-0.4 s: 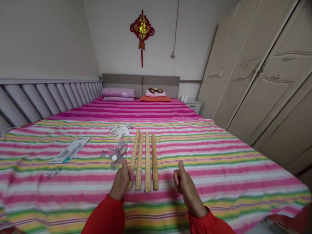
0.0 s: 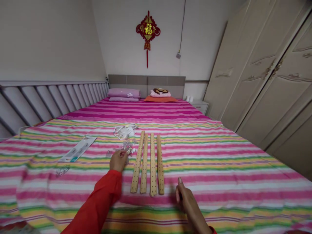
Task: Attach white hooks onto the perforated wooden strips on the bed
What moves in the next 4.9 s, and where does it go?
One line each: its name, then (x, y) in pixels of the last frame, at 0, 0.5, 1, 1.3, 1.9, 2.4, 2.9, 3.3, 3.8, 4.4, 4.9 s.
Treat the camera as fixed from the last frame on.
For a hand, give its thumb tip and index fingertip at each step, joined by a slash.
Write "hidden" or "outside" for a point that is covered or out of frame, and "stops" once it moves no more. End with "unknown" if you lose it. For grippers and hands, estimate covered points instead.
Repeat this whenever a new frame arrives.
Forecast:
white hook: hidden (123, 152) (143, 172) (159, 189) (162, 194) (161, 190) (163, 187) (163, 186) (162, 180) stops
left hand: (127, 152)/(127, 153) (125, 152)/(126, 152) (140, 173)/(140, 172) (152, 193)/(156, 191) (157, 194)/(159, 186) (160, 193)/(161, 192) (161, 191)/(158, 181) (161, 191)/(161, 184) (157, 185)/(158, 180) (160, 192)/(159, 183) (161, 193)/(161, 184)
right hand: (180, 177)/(179, 201) (175, 184)/(175, 208) (164, 182)/(159, 191) (165, 183)/(160, 187) (164, 194)/(162, 189) (161, 195)/(160, 187) (165, 188)/(166, 186) (166, 183)/(166, 178) (162, 175)/(163, 174) stops

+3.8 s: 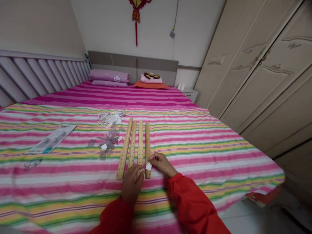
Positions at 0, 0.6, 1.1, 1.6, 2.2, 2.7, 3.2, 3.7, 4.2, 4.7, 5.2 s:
left hand: (143, 171)/(145, 167) (146, 177)/(145, 169) (148, 177)/(148, 170) (148, 177)/(149, 168) (147, 170)/(145, 160) (146, 164)/(147, 158) (144, 170)/(148, 165) (143, 171)/(149, 164) (145, 174)/(150, 166) (143, 173)/(148, 163) (143, 171)/(148, 164)
right hand: (149, 161)/(150, 161) (148, 162)/(148, 161) (148, 163)/(148, 162) (148, 162)/(149, 161) (152, 167)/(153, 170) (150, 168)/(151, 170) (149, 170)/(148, 172) (153, 164)/(153, 165) (150, 163)/(152, 164) unknown

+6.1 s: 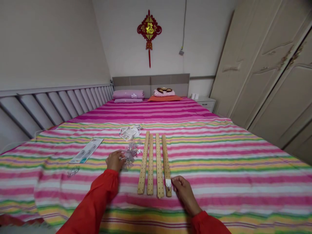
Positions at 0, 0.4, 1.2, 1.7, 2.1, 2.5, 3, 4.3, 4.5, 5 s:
white hook: (122, 157) (139, 166) (168, 171) (168, 170) stops
left hand: (123, 158)/(124, 158) (137, 164)/(136, 162) (169, 169)/(165, 165) (167, 167)/(167, 167) (167, 166)/(169, 166) (165, 166)/(168, 166) (163, 177)/(169, 168) (140, 153)/(141, 151) (139, 151)/(140, 150) unknown
right hand: (172, 177)/(174, 184) (174, 176)/(175, 182) (169, 169)/(171, 172) (168, 167)/(171, 171) (168, 166)/(172, 169) (168, 166)/(172, 169) (169, 164)/(172, 170) (171, 163)/(172, 170) stops

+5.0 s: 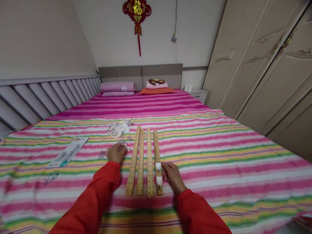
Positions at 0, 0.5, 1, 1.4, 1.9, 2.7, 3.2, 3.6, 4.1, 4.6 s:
white hook: hidden (130, 161) (132, 163) (137, 170) (140, 171) (152, 160) (157, 155) stops
white hook: hidden (128, 152) (127, 152) (134, 159) (128, 160) (125, 165) stops
right hand: (162, 161)/(163, 167) (162, 162)/(165, 168) (158, 165)/(160, 168) (141, 174)/(133, 168) (138, 172)/(141, 171) (155, 160)/(154, 160) (158, 152)/(160, 154) stops

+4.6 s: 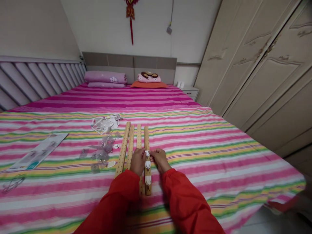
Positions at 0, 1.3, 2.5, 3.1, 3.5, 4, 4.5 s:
perforated wooden strip: (147, 158) (147, 159) (148, 161) (149, 170) stops
white hook: (147, 153) (147, 155) (148, 156) (150, 165) stops
white hook: (112, 164) (112, 164) (112, 164) (113, 164) (114, 164) (128, 164) (150, 170)
left hand: (145, 152)/(148, 149) (145, 155)/(150, 155) (145, 159)/(150, 159) (119, 166)/(122, 160) (111, 167)/(115, 158) (129, 167)/(129, 151) (150, 174)/(149, 159)
right hand: (148, 150)/(152, 152) (148, 150)/(151, 153) (149, 152)/(152, 158) (152, 160)/(154, 166) (153, 161)/(154, 165) (154, 159)/(154, 162) (154, 165)/(148, 165)

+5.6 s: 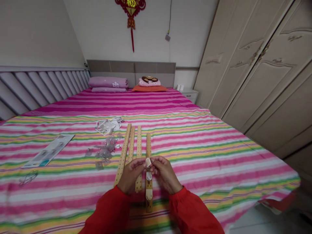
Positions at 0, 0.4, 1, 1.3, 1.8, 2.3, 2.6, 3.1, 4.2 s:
white hook: (148, 162) (150, 160) (149, 149) (148, 152) (149, 152) stops
left hand: (148, 164)/(147, 158) (150, 165)/(148, 156) (150, 149)/(148, 150) (148, 151)/(146, 153) (147, 153)/(147, 153) (148, 154)/(148, 148) (148, 155)/(149, 149) (147, 153)/(150, 152) (147, 156)/(149, 155)
right hand: (151, 158)/(151, 160) (151, 159)/(152, 159) (152, 148)/(152, 151) (149, 151)/(152, 154) (149, 151)/(153, 154) (149, 151)/(153, 153) (151, 151)/(152, 151) (151, 151)/(152, 152) (149, 150)/(153, 154)

